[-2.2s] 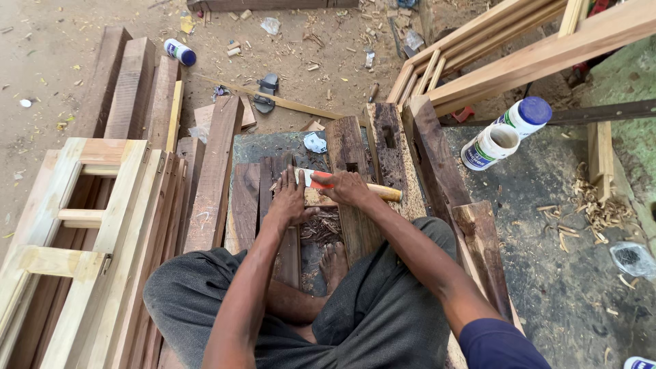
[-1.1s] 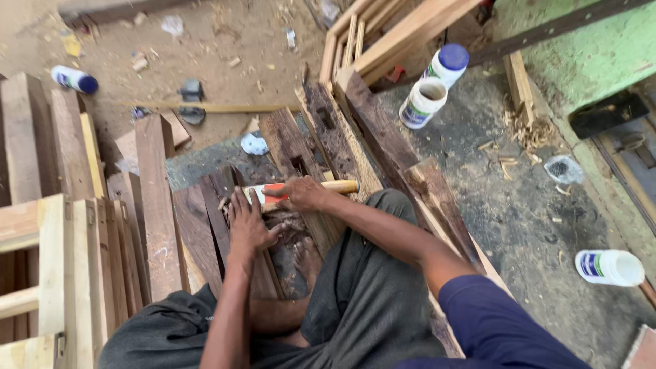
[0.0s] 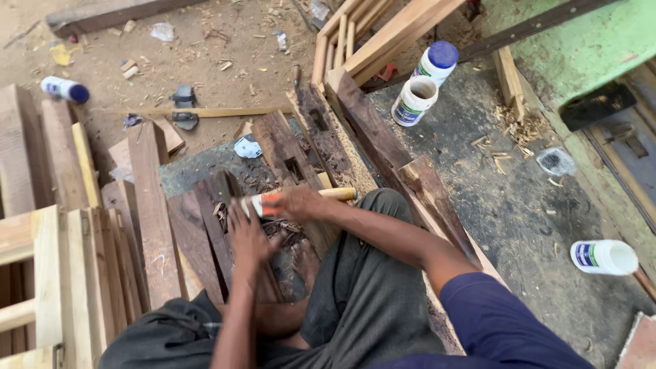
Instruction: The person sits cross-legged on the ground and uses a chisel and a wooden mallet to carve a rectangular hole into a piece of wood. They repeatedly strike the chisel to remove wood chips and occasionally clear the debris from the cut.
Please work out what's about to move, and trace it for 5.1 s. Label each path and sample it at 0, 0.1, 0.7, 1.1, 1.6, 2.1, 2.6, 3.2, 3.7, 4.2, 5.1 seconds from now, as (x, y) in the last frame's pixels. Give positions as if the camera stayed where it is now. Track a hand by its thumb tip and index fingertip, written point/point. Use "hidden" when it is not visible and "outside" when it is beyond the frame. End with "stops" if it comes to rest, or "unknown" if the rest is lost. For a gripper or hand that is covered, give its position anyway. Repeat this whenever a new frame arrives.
wide orange chisel with wooden handle: (279, 202) (278, 198) (287, 197) (293, 211) (294, 211) (292, 211) (292, 213) (303, 207) (301, 214) (301, 219) (292, 203)
left hand: (284, 231)/(244, 199) (281, 227)/(246, 192) (283, 229)/(252, 192) (300, 242)/(260, 212) (301, 242)/(260, 213) (299, 243)/(256, 213) (296, 247)/(255, 217) (302, 237)/(264, 209) (306, 246)/(263, 220) (306, 246)/(263, 222) (290, 232)/(255, 197)
right hand: (275, 216)/(265, 208) (267, 212)/(256, 194) (283, 210)/(269, 196) (295, 222)/(277, 211) (296, 222)/(275, 214) (291, 229)/(277, 217) (291, 230)/(275, 220) (302, 223)/(287, 209) (298, 227)/(283, 215) (299, 234)/(284, 224) (282, 217)/(272, 205)

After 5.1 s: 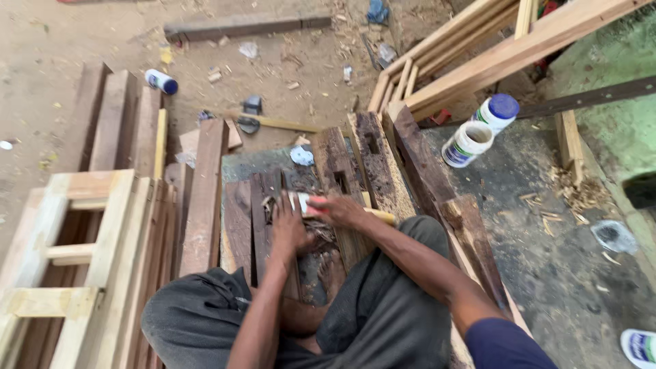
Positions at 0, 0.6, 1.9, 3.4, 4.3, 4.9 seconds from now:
wide orange chisel with wooden handle: (324, 206) (330, 212) (325, 212) (319, 226) (311, 202) (311, 205)
left hand: (315, 232)/(291, 192) (320, 242)/(297, 203) (323, 242)/(293, 206) (317, 256)/(282, 224) (304, 233)/(276, 196) (307, 237)/(275, 201)
right hand: (312, 216)/(305, 204) (322, 224)/(313, 209) (316, 223)/(308, 213) (314, 232)/(304, 225) (307, 211)/(297, 202) (305, 217)/(296, 208)

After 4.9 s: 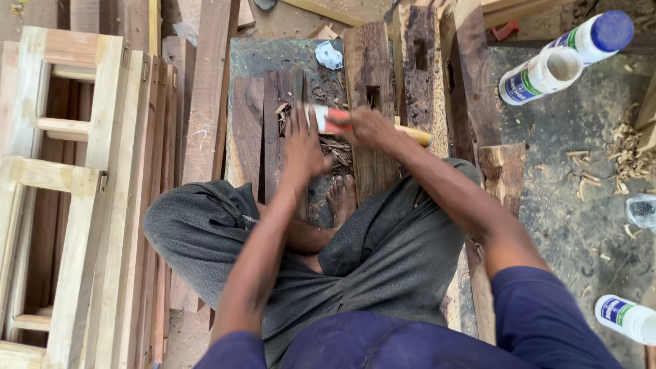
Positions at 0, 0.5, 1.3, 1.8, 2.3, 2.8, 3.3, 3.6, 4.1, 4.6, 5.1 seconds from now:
wide orange chisel with wooden handle: (345, 123) (343, 116) (347, 141) (349, 150) (347, 133) (351, 129) (360, 126) (366, 145) (372, 154) (380, 154) (380, 153)
left hand: (333, 158)/(307, 108) (332, 150)/(307, 100) (339, 175)/(306, 130) (346, 173)/(308, 132) (338, 168)/(307, 123) (337, 157)/(314, 110) (311, 151)/(262, 131) (343, 123)/(322, 104) (339, 93)/(336, 123) (355, 108)/(343, 95) (358, 108)/(347, 88)
right hand: (336, 135)/(327, 122) (335, 130)/(325, 113) (340, 151)/(335, 139) (336, 155)/(324, 141) (332, 140)/(323, 124) (333, 148)/(323, 123) (354, 141)/(354, 107) (382, 127)/(359, 144) (384, 135)/(359, 154) (391, 135)/(365, 157) (389, 134)/(367, 157)

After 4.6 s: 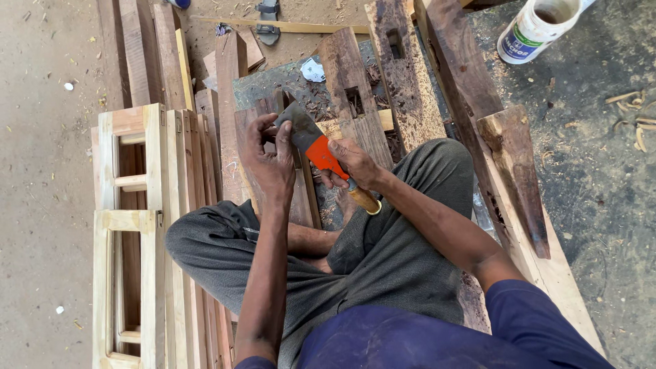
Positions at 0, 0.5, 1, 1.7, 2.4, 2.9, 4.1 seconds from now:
wide orange chisel with wooden handle: (327, 160) (327, 159) (325, 165) (304, 160) (319, 146) (322, 140) (307, 106)
left hand: (287, 124)/(274, 115) (290, 124)/(276, 109) (279, 129)/(281, 128) (263, 147)/(260, 148) (335, 166)/(316, 133) (336, 143)/(322, 134) (316, 111)/(303, 108)
right hand: (334, 140)/(321, 164) (334, 139)/(323, 164) (326, 165)/(320, 167) (350, 186)/(347, 160) (365, 164)/(360, 141) (366, 120)/(364, 113) (345, 80)/(346, 78)

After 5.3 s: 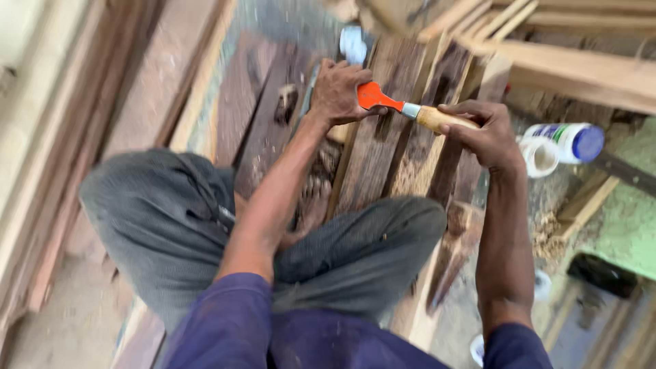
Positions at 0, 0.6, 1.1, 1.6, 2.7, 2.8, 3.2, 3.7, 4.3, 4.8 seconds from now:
wide orange chisel with wooden handle: (376, 97) (379, 93) (374, 104) (368, 127) (358, 142) (370, 106) (354, 165) (365, 143) (356, 154) (376, 117)
left hand: (386, 113)/(360, 92) (390, 109)/(367, 85) (381, 121)/(357, 101) (375, 127)/(359, 113) (369, 153)/(351, 131) (379, 112)/(359, 96) (365, 169)/(347, 153) (370, 145)/(357, 134) (346, 151)/(346, 144) (378, 114)/(369, 106)
right hand: (446, 129)/(443, 114) (451, 124)/(449, 105) (444, 141)/(442, 128) (442, 151)/(436, 140) (433, 162)/(427, 153) (442, 132)/(442, 118) (430, 187)/(423, 173) (439, 161)/(430, 151) (431, 174)/(423, 162) (444, 143)/(440, 134)

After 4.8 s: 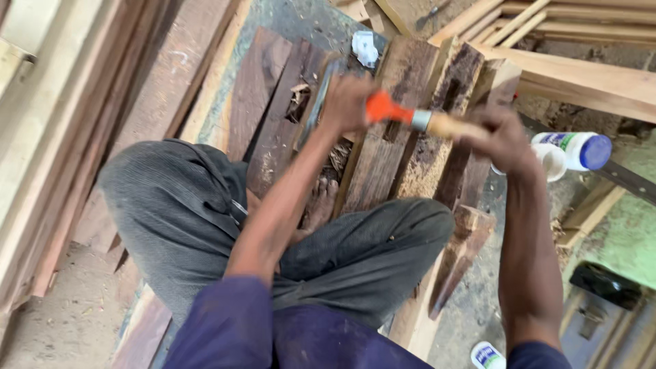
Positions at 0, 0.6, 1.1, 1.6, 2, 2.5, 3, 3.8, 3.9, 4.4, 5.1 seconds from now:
wide orange chisel with wooden handle: (385, 109) (374, 114) (388, 81) (388, 80) (370, 126) (389, 123) (373, 138) (359, 175) (357, 179) (361, 140) (339, 121)
left hand: (387, 106)/(378, 97) (375, 113)/(369, 101) (389, 87)/(378, 73) (392, 78)/(376, 66) (369, 128)/(362, 116) (377, 124)/(392, 98) (373, 121)/(348, 82) (359, 90)/(332, 114) (359, 90)/(332, 119) (288, 93)/(275, 71) (322, 125)/(311, 82)
right hand: (454, 136)/(450, 127) (449, 139)/(443, 131) (462, 113)/(459, 93) (461, 102)/(458, 86) (453, 152)/(442, 140) (423, 192)/(420, 152) (355, 186)/(366, 164) (369, 199)/(347, 182) (372, 194)/(346, 187) (337, 150)/(362, 115) (344, 128)/(326, 104)

